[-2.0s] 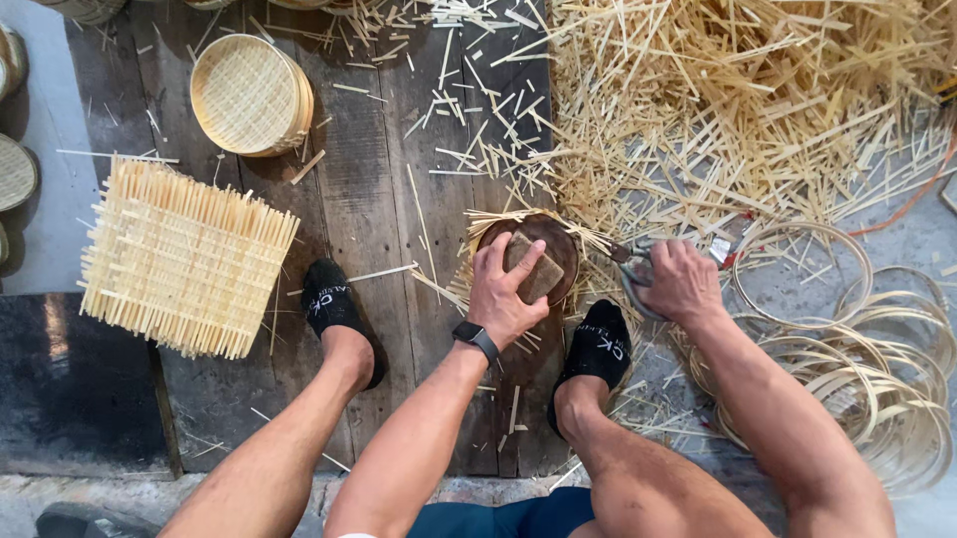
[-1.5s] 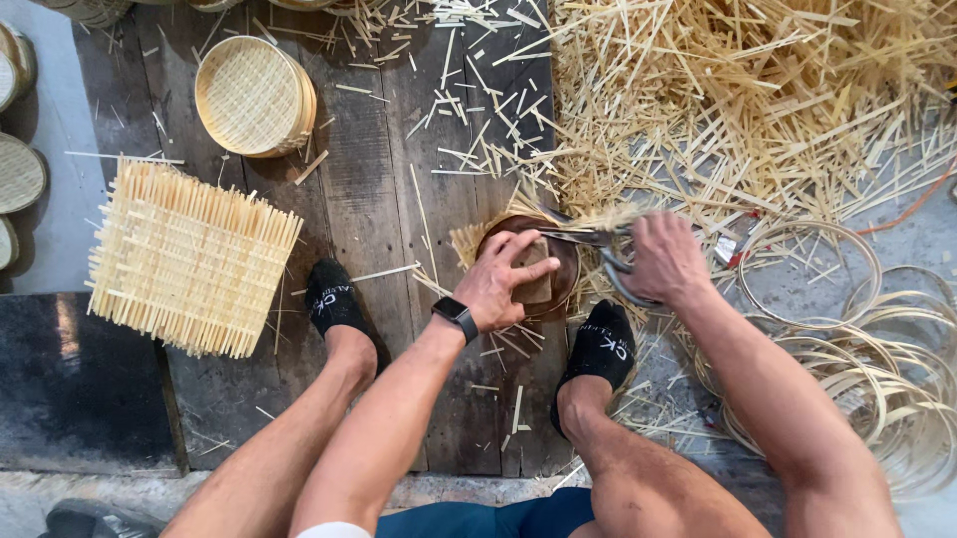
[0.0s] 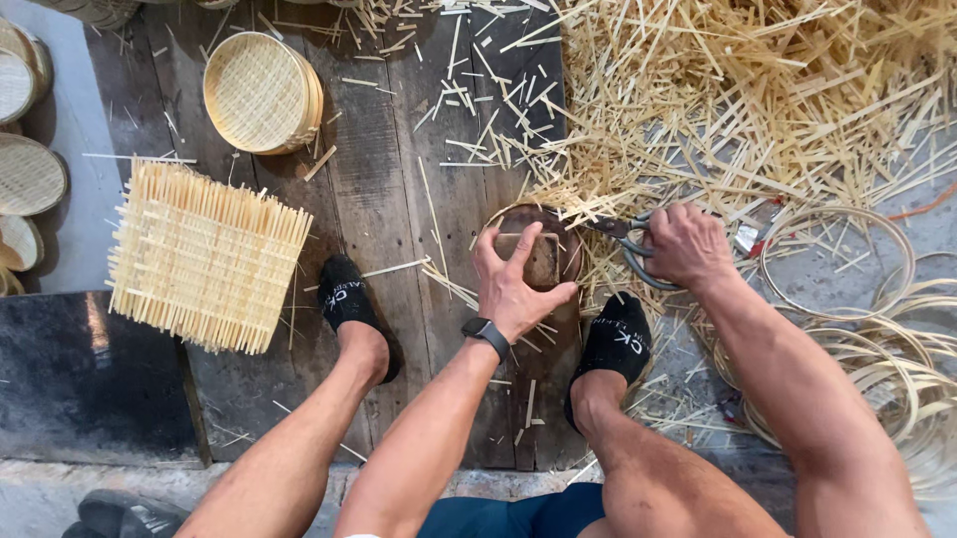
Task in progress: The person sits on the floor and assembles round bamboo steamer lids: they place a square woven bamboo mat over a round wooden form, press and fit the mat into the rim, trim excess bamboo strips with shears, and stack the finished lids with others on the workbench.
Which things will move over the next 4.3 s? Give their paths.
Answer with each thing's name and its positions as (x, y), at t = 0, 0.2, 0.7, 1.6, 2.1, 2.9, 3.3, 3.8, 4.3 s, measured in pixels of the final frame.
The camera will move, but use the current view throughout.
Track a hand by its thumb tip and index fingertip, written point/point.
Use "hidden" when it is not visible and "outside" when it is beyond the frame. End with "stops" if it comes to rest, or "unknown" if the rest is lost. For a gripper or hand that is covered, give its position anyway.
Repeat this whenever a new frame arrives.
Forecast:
large metal shears: (622, 230) (611, 227) (608, 232) (711, 193) (704, 182) stops
round wooden form with block handle: (534, 254) (535, 257) (530, 260) (533, 282) (540, 292) (537, 268) (543, 260) (577, 277) (611, 285)
round woven bamboo lid: (532, 253) (533, 256) (531, 260) (535, 282) (543, 290) (539, 270) (542, 262) (555, 249) (475, 235)
left hand: (562, 288)/(535, 226) (562, 290)/(553, 228) (543, 301)/(560, 245) (505, 224)/(491, 214) (531, 238)/(525, 233) (484, 276)/(491, 271) (520, 296)/(523, 292) (544, 259)/(545, 242) (434, 264)/(439, 256)
right hand: (641, 240)/(662, 221) (623, 247)/(654, 215) (624, 249)/(655, 230) (659, 245)/(679, 227) (574, 271)/(583, 270) (582, 274)/(577, 269) (579, 278)/(578, 287) (568, 281)/(565, 264) (643, 290)/(614, 277)

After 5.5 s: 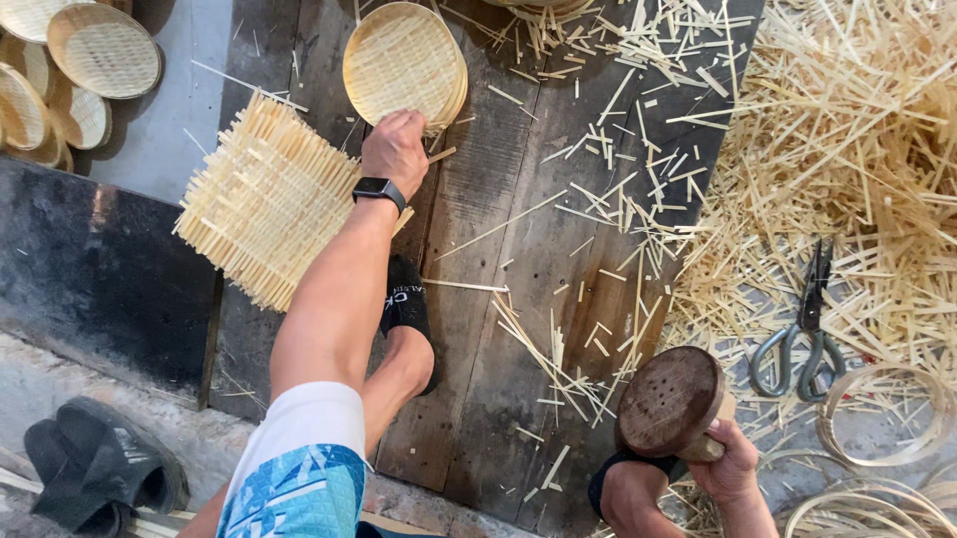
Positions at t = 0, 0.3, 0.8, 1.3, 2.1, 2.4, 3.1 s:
round wooden form with block handle: (674, 403) (662, 392) (612, 306) (615, 299) (621, 295) (607, 282) hidden
woven bamboo mat: (284, 199) (284, 199) (284, 199) (284, 199) (285, 181) (288, 201) (620, 327)
left hand: (416, 133)/(423, 128) (458, 162)/(457, 141) (541, 300)/(540, 265) (319, 466)/(315, 452) (365, 249)/(340, 210) (285, 203)/(289, 202) (581, 385)/(580, 340)
right hand: (716, 415)/(688, 391) (700, 408)/(672, 385) (648, 316)/(642, 312) (653, 335)/(636, 339) (661, 331)/(644, 338) (643, 321)/(630, 333) (651, 333)/(657, 321)

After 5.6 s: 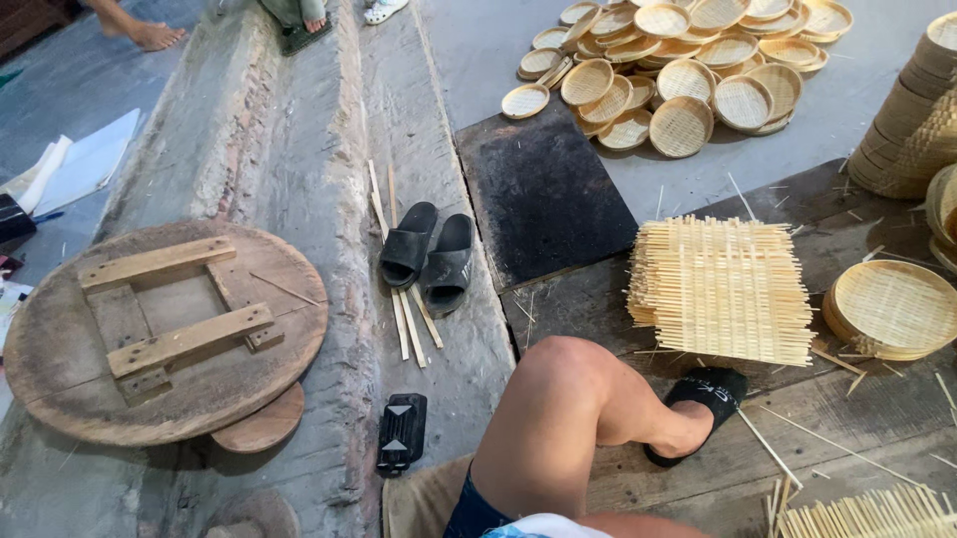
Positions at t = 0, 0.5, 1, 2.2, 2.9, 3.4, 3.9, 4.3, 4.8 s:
woven bamboo mat: (867, 520) (867, 520) outside outside outside outside outside outside outside
left hand: (761, 441)/(763, 432) (764, 444)/(771, 442) outside outside outside outside outside outside outside

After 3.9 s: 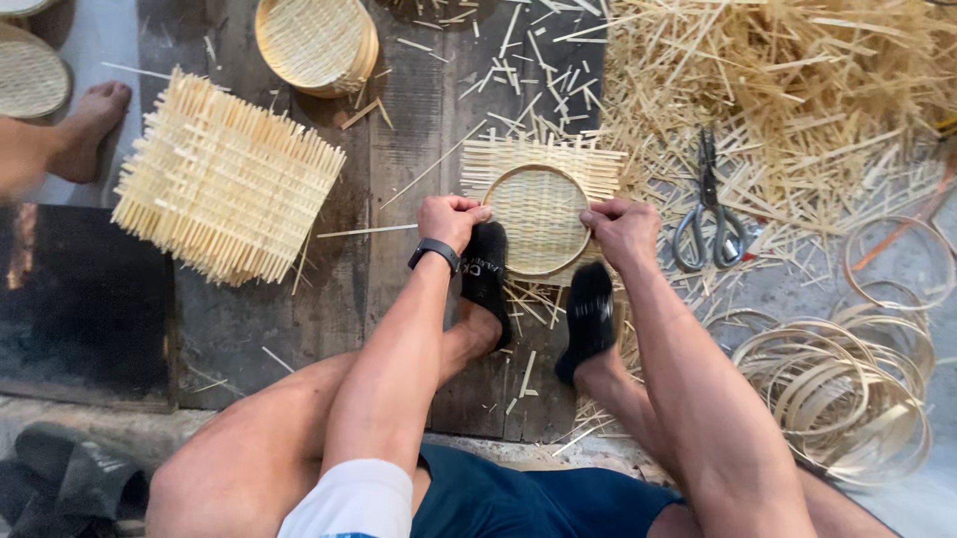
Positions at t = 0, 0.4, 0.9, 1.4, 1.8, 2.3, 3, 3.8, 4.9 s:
large metal shears: (709, 203) (709, 203) (709, 203) (709, 203) (709, 203) (709, 203) (709, 277) (710, 193) (621, 243)
round wooden form with block handle: hidden hidden hidden hidden hidden (567, 202) (538, 234) (536, 223) (545, 220)
woven bamboo mat: (540, 209) (540, 209) (559, 209) (545, 230) (537, 234) (574, 204) (540, 226) (539, 218) (544, 216)
thin bamboo hoop: (535, 220) (535, 224) (547, 226) (544, 234) (535, 239) hidden hidden hidden hidden
left hand: (487, 210)/(477, 206) (488, 213)/(478, 207) (538, 178)/(538, 171) (533, 172)/(538, 173) (531, 177)/(524, 178) (541, 253)/(551, 233) (558, 260)/(541, 198) (556, 244)/(521, 186) (574, 247)/(544, 197)
right hand: (584, 217)/(593, 211) (572, 223)/(588, 194) (511, 271)/(519, 219) (543, 206)/(547, 174) (548, 173)/(547, 189) (761, 248)/(769, 247) (709, 309)/(716, 303) (681, 173)/(692, 201) (622, 271)/(661, 250)

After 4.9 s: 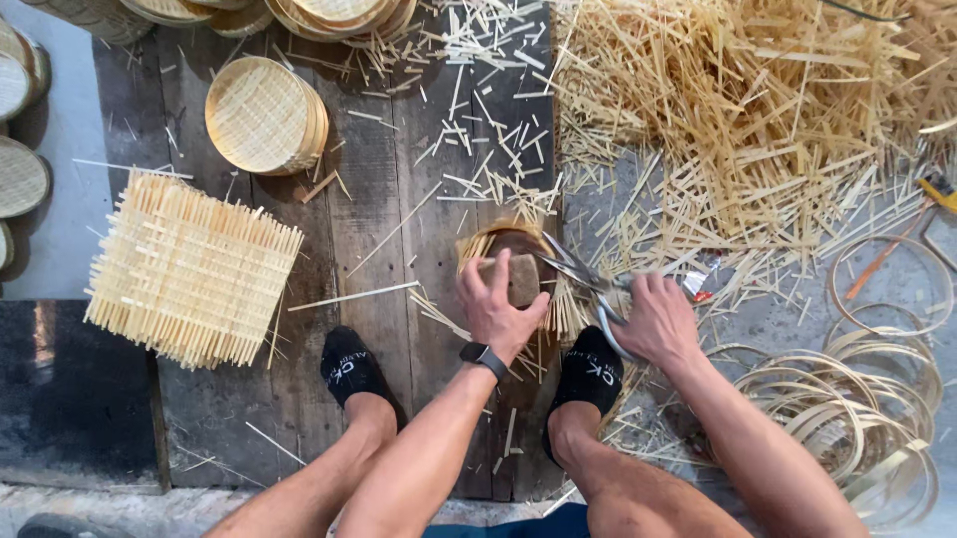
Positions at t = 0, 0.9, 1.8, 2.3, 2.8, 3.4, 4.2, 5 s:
large metal shears: (595, 285) (598, 245) (606, 248) (606, 252) (583, 264) (595, 271) (591, 263) (597, 260)
round wooden form with block handle: (511, 273) (524, 254) (508, 254) (515, 262) (520, 284) (511, 280) (516, 274) (516, 283)
woven bamboo mat: (510, 269) (520, 248) (507, 249) (513, 255) (515, 276) (511, 275) (516, 271) (515, 280)
left hand: (545, 297)/(507, 250) (541, 286)/(530, 223) (539, 273)/(529, 224) (530, 296)/(543, 249) (509, 317)/(544, 287) (521, 311)/(524, 259) (533, 302)/(519, 244) (501, 321)/(543, 288)
right hand: (599, 315)/(637, 289) (601, 239)/(619, 213) (620, 255)/(629, 235) (613, 263)/(637, 239) (595, 279)/(614, 247) (597, 290)/(629, 272) (611, 274)/(629, 258) (623, 270)/(632, 260)

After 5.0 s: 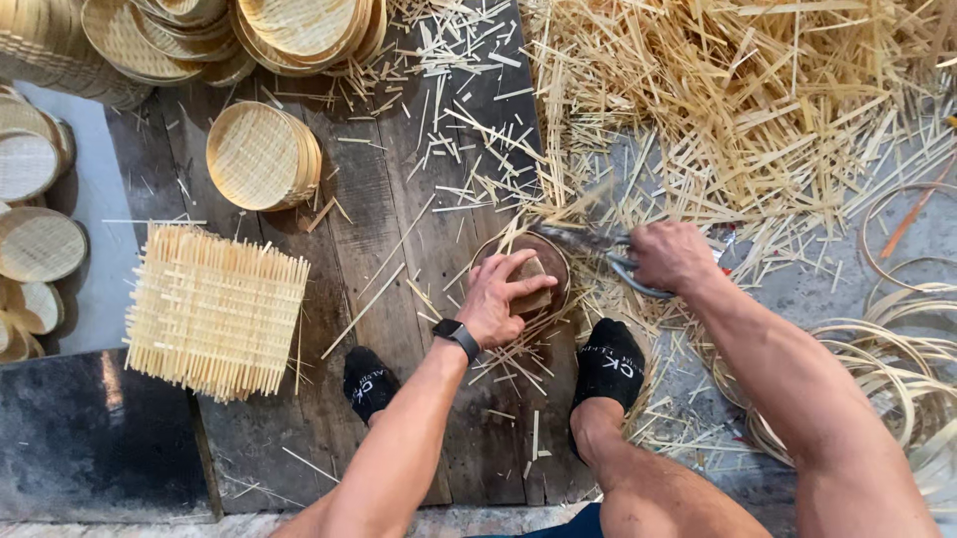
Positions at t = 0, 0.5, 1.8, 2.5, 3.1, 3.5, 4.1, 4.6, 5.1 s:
large metal shears: (606, 247) (607, 245) (657, 206) stops
round wooden form with block handle: (523, 281) (527, 287) (543, 282) (542, 264) (558, 275) (608, 251) (662, 250) stops
woven bamboo mat: (522, 278) (525, 284) (543, 279) (542, 264) (545, 254) (495, 270) (482, 238) (249, 139) (254, 136)
left hand: (513, 321)/(551, 283) (522, 318)/(556, 295) (503, 272)/(495, 269) (528, 290)/(533, 283) (524, 269)/(522, 248) (448, 237)/(467, 255) (502, 294)/(506, 268) (291, 183)/(292, 167) (292, 181)/(290, 165)
right hand: (636, 254)/(645, 242) (622, 262)/(649, 256) (580, 279)/(571, 285) (573, 284)/(569, 290) (541, 293)/(569, 255) (621, 260)/(627, 226) (634, 265)/(682, 228) (640, 260)/(685, 220) (646, 264)/(692, 224)

